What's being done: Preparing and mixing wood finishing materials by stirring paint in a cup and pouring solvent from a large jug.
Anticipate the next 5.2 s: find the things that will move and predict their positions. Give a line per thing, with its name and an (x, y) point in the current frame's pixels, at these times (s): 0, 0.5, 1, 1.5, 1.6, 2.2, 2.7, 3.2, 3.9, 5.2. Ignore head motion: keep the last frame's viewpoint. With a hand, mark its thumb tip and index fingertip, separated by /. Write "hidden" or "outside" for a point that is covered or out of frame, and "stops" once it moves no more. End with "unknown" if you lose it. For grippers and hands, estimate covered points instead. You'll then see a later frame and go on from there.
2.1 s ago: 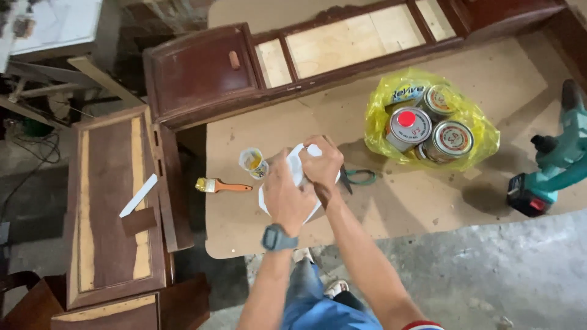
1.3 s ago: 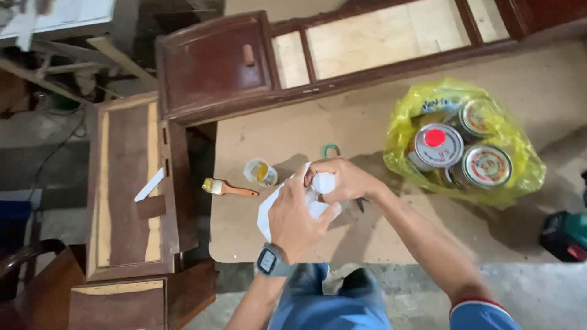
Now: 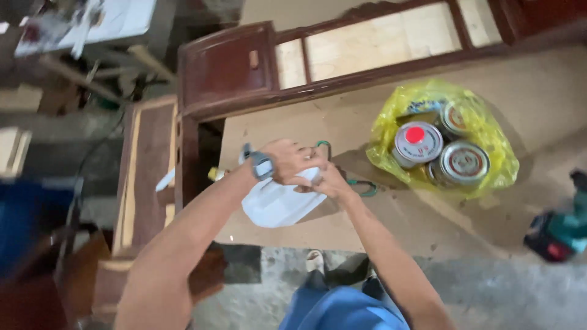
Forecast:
large white plastic jug: (283, 199) (288, 203) (287, 197) (317, 185) (315, 185) (335, 186) (332, 186) (336, 192) (337, 198) (332, 203)
left hand: (313, 186)/(322, 163) (317, 158)/(307, 153) (308, 180)/(313, 168) (324, 146)/(315, 141) (326, 150)/(313, 139) (321, 182)/(323, 175) (317, 181)/(317, 171) (323, 168)/(314, 162) (319, 160)/(313, 165) (318, 181)/(318, 167)
right hand: (297, 189)/(299, 159) (296, 186)/(311, 148) (241, 212)/(286, 187) (312, 203)/(308, 190) (324, 202)/(331, 167) (360, 189)/(346, 167) (337, 187)/(341, 182) (336, 183)/(344, 183) (339, 182)/(345, 179) (336, 182)/(341, 178)

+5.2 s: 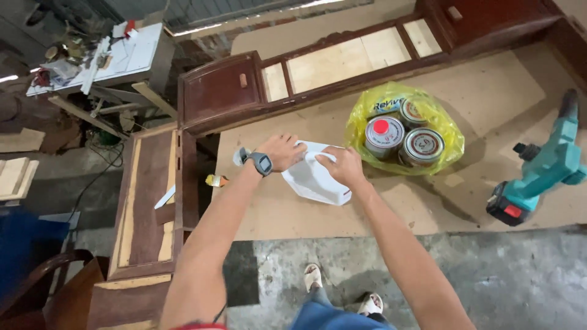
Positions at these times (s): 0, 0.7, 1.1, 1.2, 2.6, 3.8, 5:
left hand: (301, 158)/(300, 146) (302, 151)/(300, 138) (300, 157)/(303, 143) (295, 158)/(301, 144) (291, 167)/(287, 141) (295, 156)/(300, 139) (296, 155)/(302, 132)

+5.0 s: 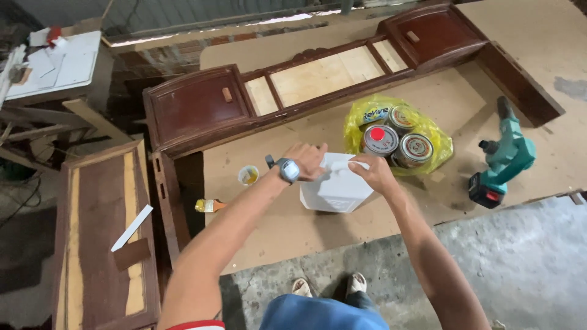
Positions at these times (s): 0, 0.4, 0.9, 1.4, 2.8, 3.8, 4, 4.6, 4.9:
white screw cap: hidden hidden (283, 224) (281, 227) (267, 221) stops
left hand: (325, 171)/(324, 147) (292, 130)/(289, 150) (267, 214)/(289, 224) (274, 227)/(282, 226) (269, 161)/(278, 154) (308, 155)/(310, 155) (310, 155)/(310, 154) (320, 171)/(308, 154) (320, 171)/(309, 152)
right hand: (347, 163)/(349, 161) (334, 180)/(338, 142) (312, 175)/(303, 146) (278, 228)/(261, 206) (306, 132)/(311, 129) (324, 158)/(321, 157) (320, 157)/(320, 156) stops

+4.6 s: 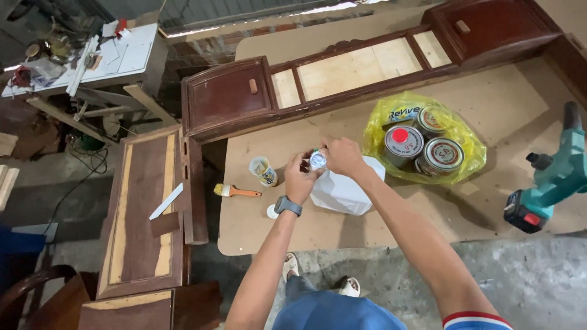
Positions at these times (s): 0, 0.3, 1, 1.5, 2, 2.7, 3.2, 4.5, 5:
round foil seal: (317, 160) (318, 160) (322, 161) (321, 160) (309, 168) (291, 170) (310, 172) hidden (253, 217)
left hand: (322, 169)/(311, 151) (321, 169)/(312, 149) (318, 151)/(324, 145) (312, 160)/(319, 152) (304, 164)/(304, 168) (291, 169)/(292, 168) (304, 172)/(312, 168) (311, 170)/(313, 166) (253, 222)/(249, 214)
right hand: (325, 152)/(327, 153) (326, 151)/(327, 152) (335, 137)/(336, 138) (338, 134)/(340, 137) (336, 137)/(339, 137) (313, 160)/(310, 156) (316, 164)/(312, 159) (318, 161)/(310, 163) (366, 163)/(363, 156)

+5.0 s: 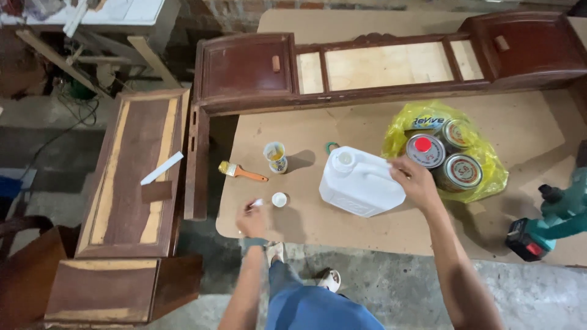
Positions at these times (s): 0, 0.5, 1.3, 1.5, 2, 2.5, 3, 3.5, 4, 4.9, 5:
large white plastic jug: (361, 183) (354, 179) (351, 171) (349, 171) (325, 170) (311, 173) (308, 183) (303, 198) (302, 205) (330, 173) (337, 170)
small plastic cup with yellow paint: (276, 157) (276, 157) (295, 183) (297, 192) (281, 197) (272, 211) (275, 231) (279, 252) (285, 257) (290, 204) (293, 193)
left hand: (255, 207)/(253, 199) (256, 187)/(251, 183) (295, 197)/(284, 181) (298, 208)/(282, 192) (283, 215)/(265, 198) (275, 230)/(256, 212) (277, 248)/(258, 232) (285, 262)/(265, 254) (292, 264)/(272, 260) (293, 219)/(274, 207) (295, 208)/(277, 196)
right hand: (390, 170)/(388, 161) (376, 180)/(382, 170) (368, 172)/(370, 164) (357, 168)/(357, 157) (325, 163)/(323, 154) (308, 176)/(303, 167) (302, 196)/(297, 186) (298, 216)/(291, 208) (297, 229)/(290, 221) (332, 169)/(326, 158) (339, 164)/(335, 151)

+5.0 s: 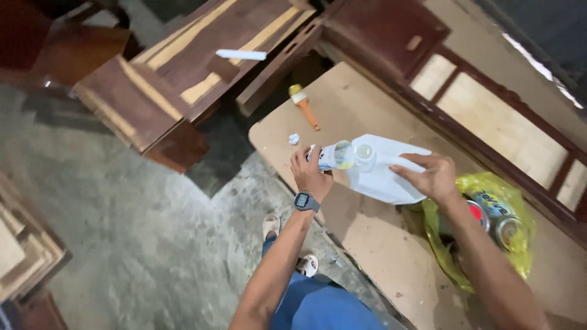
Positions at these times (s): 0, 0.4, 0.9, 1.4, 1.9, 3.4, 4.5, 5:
large white plastic jug: (387, 171) (397, 189) (402, 193) (402, 193) (402, 193) (389, 179) (339, 168) (333, 169)
small plastic cup with yellow paint: (336, 156) (369, 155) (365, 155) (363, 157) (363, 157) (324, 159) (286, 181) (278, 190)
left hand: (323, 170)/(320, 148) (354, 169)/(357, 144) (356, 169)/(355, 146) (355, 170)/(352, 148) (357, 170)/(353, 149) (314, 173)/(310, 151) (283, 191)/(273, 169) (278, 195)/(265, 180)
right hand: (393, 167)/(401, 154) (414, 186)/(426, 182) (399, 177)/(403, 154) (399, 168)/(398, 161) (396, 166)/(402, 166) (389, 178)/(396, 170) (325, 175)/(327, 168) (312, 186)/(313, 178)

